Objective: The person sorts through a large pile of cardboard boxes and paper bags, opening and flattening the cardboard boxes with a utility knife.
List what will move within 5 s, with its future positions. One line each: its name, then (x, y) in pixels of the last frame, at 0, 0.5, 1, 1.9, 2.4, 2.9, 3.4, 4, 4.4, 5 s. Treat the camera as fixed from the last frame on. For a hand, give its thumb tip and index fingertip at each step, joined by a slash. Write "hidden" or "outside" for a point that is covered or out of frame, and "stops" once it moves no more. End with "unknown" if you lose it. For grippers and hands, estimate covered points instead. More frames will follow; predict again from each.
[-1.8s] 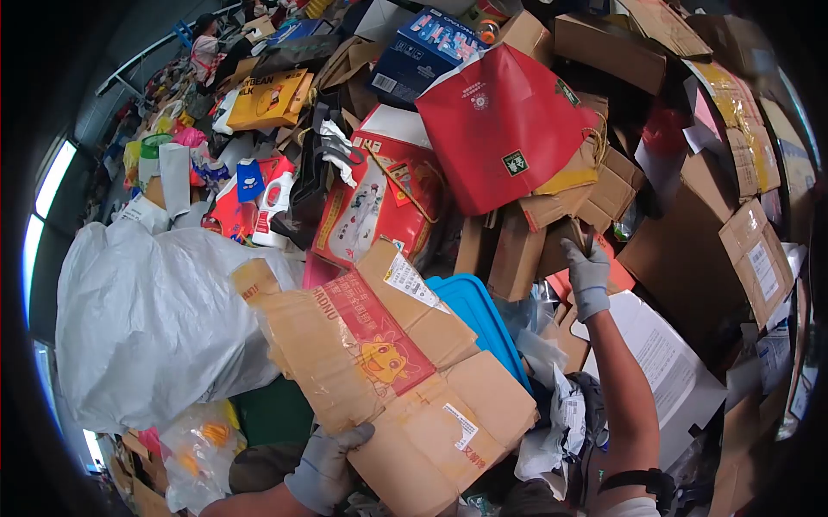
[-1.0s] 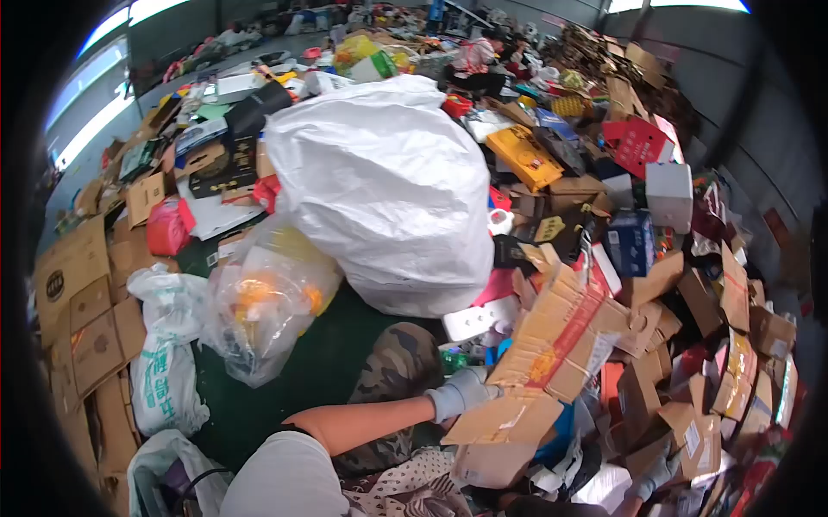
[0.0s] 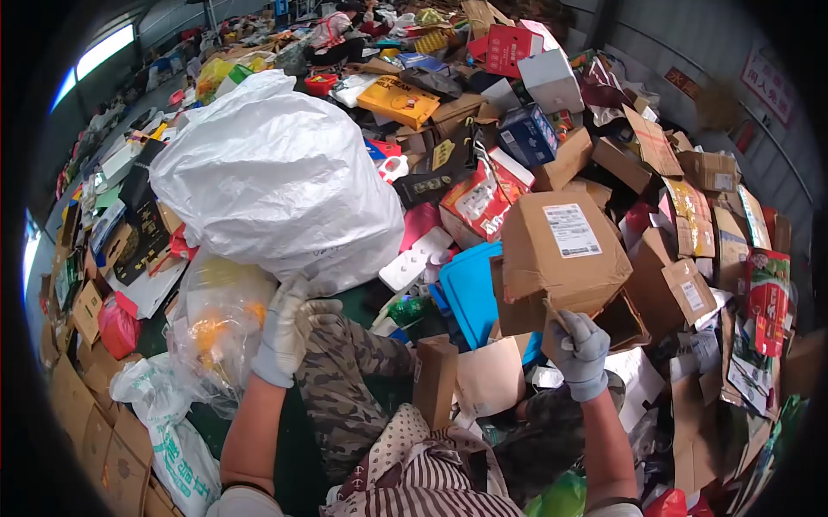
brown cardboard box with shipping label: (563, 258) (457, 383) (467, 386) (478, 405) (474, 403) (469, 402) (484, 406) (477, 404) (468, 398) (463, 397)
utility knife: hidden hidden (481, 423) (515, 368) (511, 359) (522, 400) (532, 438) (485, 408) (520, 372) (530, 323)
left hand: (296, 284)/(312, 272) (450, 318)/(446, 321) (465, 352)/(462, 311) (487, 385)/(491, 353) (482, 377)/(486, 347) (474, 370)/(477, 344) (481, 362)/(486, 339) (491, 377)/(470, 323) (446, 355)/(470, 317) (503, 418)/(504, 382)
right hand: (558, 329)/(564, 316) (436, 458)/(426, 447) (498, 413)/(485, 407) (523, 369)/(520, 369) (520, 371)/(520, 362) (494, 430)/(496, 416) (526, 449)/(530, 448) (491, 416)/(493, 408) (526, 380)/(527, 372) (538, 322)/(532, 321)

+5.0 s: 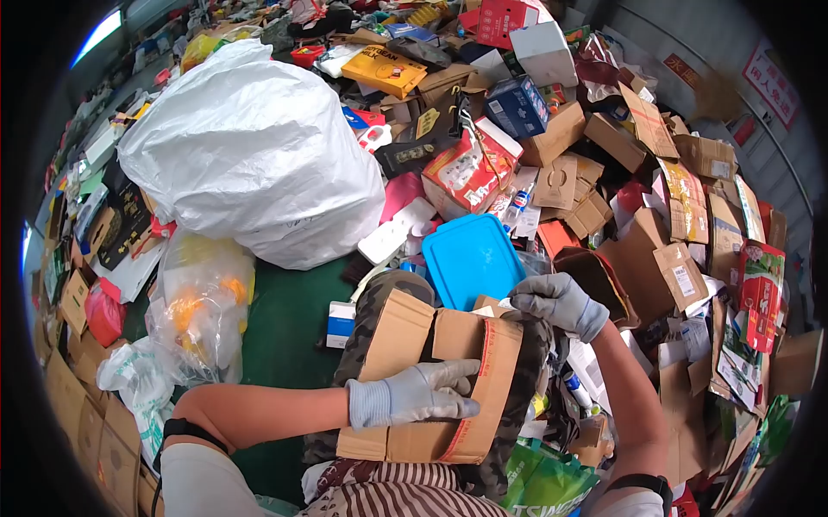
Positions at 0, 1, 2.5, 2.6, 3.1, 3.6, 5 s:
brown cardboard box with shipping label: (433, 381) (457, 354) (475, 235) (481, 224) (418, 148) hidden hidden
left hand: (476, 407)/(480, 365) (517, 407)/(504, 388) (481, 202)/(479, 207) (485, 200)/(482, 210) (397, 171)/(409, 161) (45, 289)/(41, 259) (400, 336)/(397, 331)
right hand: (518, 301)/(512, 299) (534, 303)/(524, 297) (514, 252)/(518, 240) (521, 243)/(535, 232) (471, 315)/(479, 307) (468, 317)/(479, 320) (415, 371)/(434, 364)

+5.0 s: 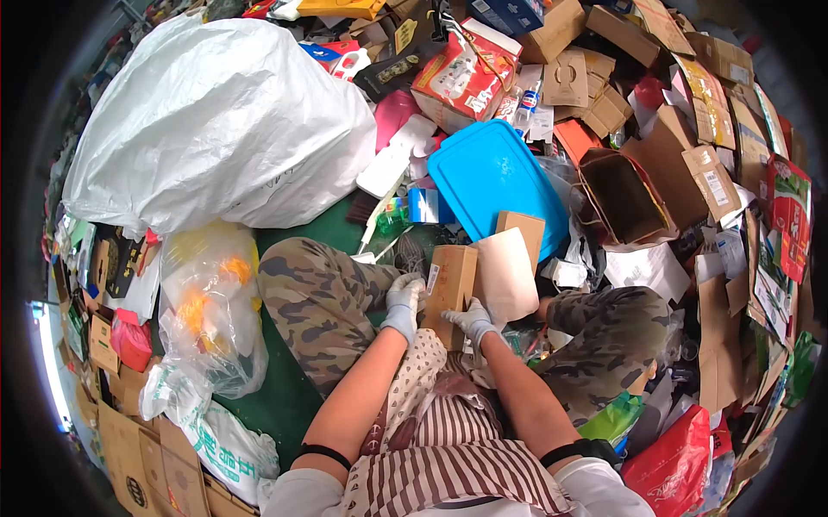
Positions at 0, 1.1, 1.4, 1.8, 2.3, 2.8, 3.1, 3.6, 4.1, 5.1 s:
narrow cardboard box with red writing: (448, 295) (489, 350) (497, 368) (502, 369) (515, 372) (514, 378) (514, 383) (529, 347) (492, 336) (480, 336)
utility knife: hidden hidden (546, 391) (557, 392) (569, 390) (571, 403) (569, 413) (589, 329) (596, 220) hidden
left hand: (420, 278)/(416, 273) (472, 389)/(501, 280) (476, 411)/(514, 305) (505, 414)/(542, 320) (530, 397)/(559, 328) (532, 407)/(565, 341) (539, 412)/(569, 349) (552, 355)/(564, 282) (488, 292)/(484, 250) (483, 288)/(448, 256)
right hand: (444, 311)/(464, 297) (605, 408)/(568, 399) (559, 407)/(570, 394) (568, 407)/(578, 399) (583, 405)/(583, 390) (577, 414)/(576, 404) (577, 426)/(582, 417) (635, 377)/(637, 372) (594, 227)/(595, 233) (501, 283)/(506, 300)

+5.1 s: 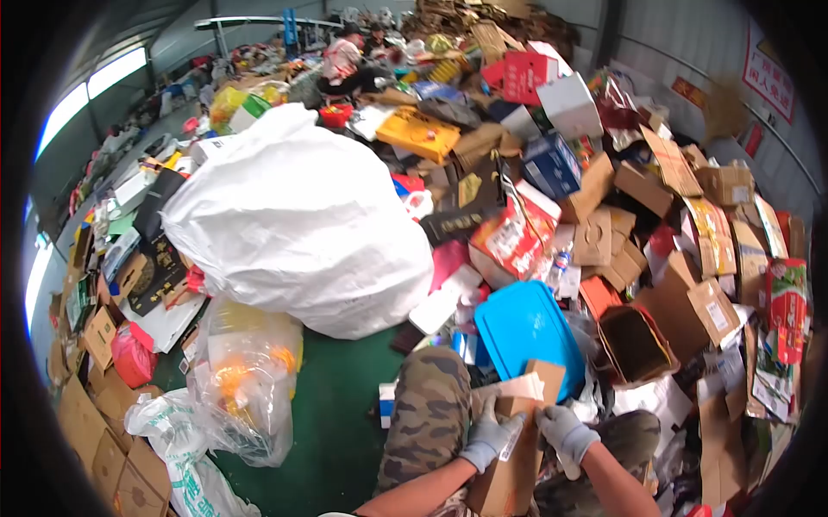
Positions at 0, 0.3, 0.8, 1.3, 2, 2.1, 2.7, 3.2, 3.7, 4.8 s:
narrow cardboard box with red writing: (508, 455) (512, 443) (509, 444) (524, 444) (514, 455) (514, 452) (538, 430) (575, 282) (584, 257) (584, 301)
utility knife: hidden hidden hidden hidden (611, 416) (611, 400) (605, 409) (621, 343) (608, 339) hidden
small cardboard box with white label: (545, 381) (545, 381) (545, 381) (545, 381) (545, 381) (545, 381) (545, 381) (515, 348) hidden (534, 283)
beige paper envelope: (508, 393) (508, 393) (508, 393) (508, 393) (508, 393) (508, 393) (508, 393) (511, 372) (511, 343) (511, 343)
left hand: (521, 416)/(494, 392) (518, 414)/(491, 394) (512, 408)/(484, 391) (519, 462)/(508, 416) (505, 445)/(492, 429) (503, 445)/(491, 430) (507, 439)/(512, 413) (555, 307)/(533, 278) (570, 292)/(545, 261) (580, 315)/(577, 309)
right hand: (537, 412)/(538, 425) (519, 451)/(516, 458) (496, 463)/(492, 471) (472, 479)/(471, 485) (595, 386)/(590, 398) (599, 370)/(594, 383) (590, 374)/(588, 382) (616, 301)/(620, 302) (608, 286)/(599, 293) (579, 318)/(574, 308)

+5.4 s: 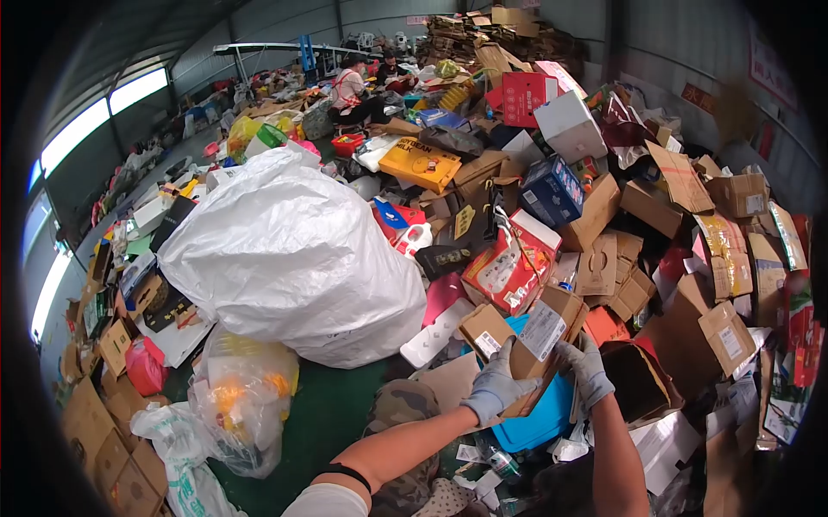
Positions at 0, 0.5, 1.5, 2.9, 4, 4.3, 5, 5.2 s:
narrow cardboard box with red writing: (541, 349) (551, 337) (534, 318) (508, 344) (528, 361) (503, 349) (494, 349) (505, 356)
utility knife: (574, 401) (570, 405) (561, 413) (567, 411) (580, 400) (572, 398) (551, 360) (541, 361)
left hand: (537, 380)/(508, 337) (539, 381)/(514, 332) (527, 349)/(500, 311) (513, 385)/(511, 373) (520, 374)/(522, 319) (497, 358)/(506, 313) (490, 351)/(499, 310) (495, 358)/(509, 319)
right hand: (559, 342)/(563, 333) (566, 351)/(571, 347) (540, 373)/(541, 362) (538, 359)/(568, 336) (578, 350)/(581, 352) (575, 354)/(568, 363) (553, 361)/(550, 366) (542, 359)/(549, 362)

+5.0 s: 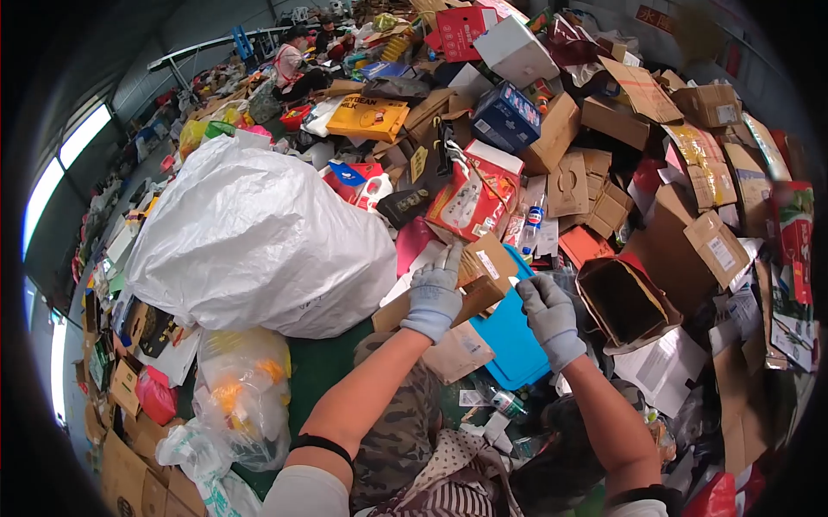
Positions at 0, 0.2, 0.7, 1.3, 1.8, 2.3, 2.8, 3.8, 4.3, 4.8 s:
narrow cardboard box with red writing: (459, 284) (471, 289) (468, 296) (446, 335) (421, 333) (445, 300) (445, 368) (342, 377) (208, 458) hidden
utility knife: (520, 286) (510, 288) (504, 282) (489, 316) (516, 373) (544, 354) (539, 372) hidden hidden (527, 413)
left hand: (456, 287)/(455, 242) (463, 294)/(468, 249) (464, 292)/(473, 254) (462, 308)/(473, 295) (479, 344)/(483, 333) (432, 297)/(392, 248) (410, 331)/(397, 319) (355, 387)/(347, 367) (188, 461)/(185, 445) (155, 429)/(162, 408)
right hand: (521, 286)/(521, 293) (510, 286)/(519, 288) (504, 286)/(514, 289) (484, 350)/(470, 323) (457, 370)/(457, 351) (488, 345)/(485, 337) (474, 392)/(467, 373) (410, 469)/(383, 467) (381, 422)/(378, 418) (504, 396)/(500, 395)

